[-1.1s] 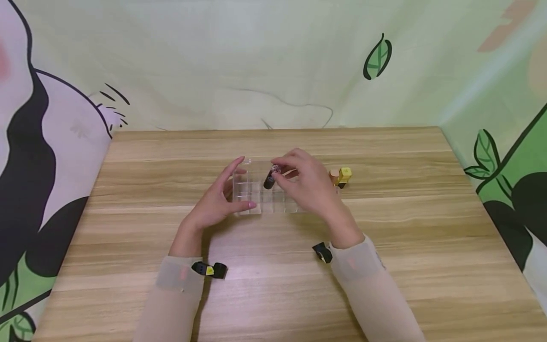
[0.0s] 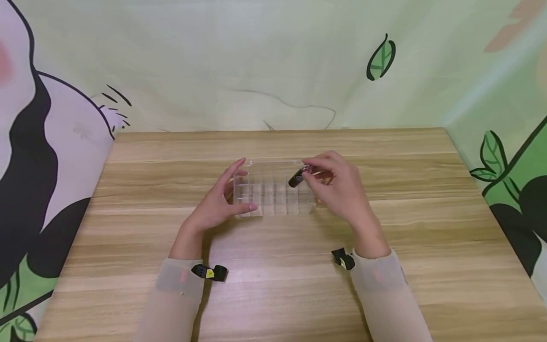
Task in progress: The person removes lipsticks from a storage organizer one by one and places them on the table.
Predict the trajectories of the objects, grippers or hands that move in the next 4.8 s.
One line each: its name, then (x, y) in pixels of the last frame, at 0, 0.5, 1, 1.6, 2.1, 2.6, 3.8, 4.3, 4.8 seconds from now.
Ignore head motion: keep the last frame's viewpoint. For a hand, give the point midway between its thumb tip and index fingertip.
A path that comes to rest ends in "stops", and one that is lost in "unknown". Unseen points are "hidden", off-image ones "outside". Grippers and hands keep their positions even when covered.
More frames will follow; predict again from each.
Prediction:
black lipstick with a shiny top: (299, 177) (311, 175) (324, 174) (344, 174) (353, 180) (356, 185) (351, 196) stops
right hand: (298, 169) (308, 168) (321, 167) (340, 170) (348, 172) (348, 178) (343, 190) stops

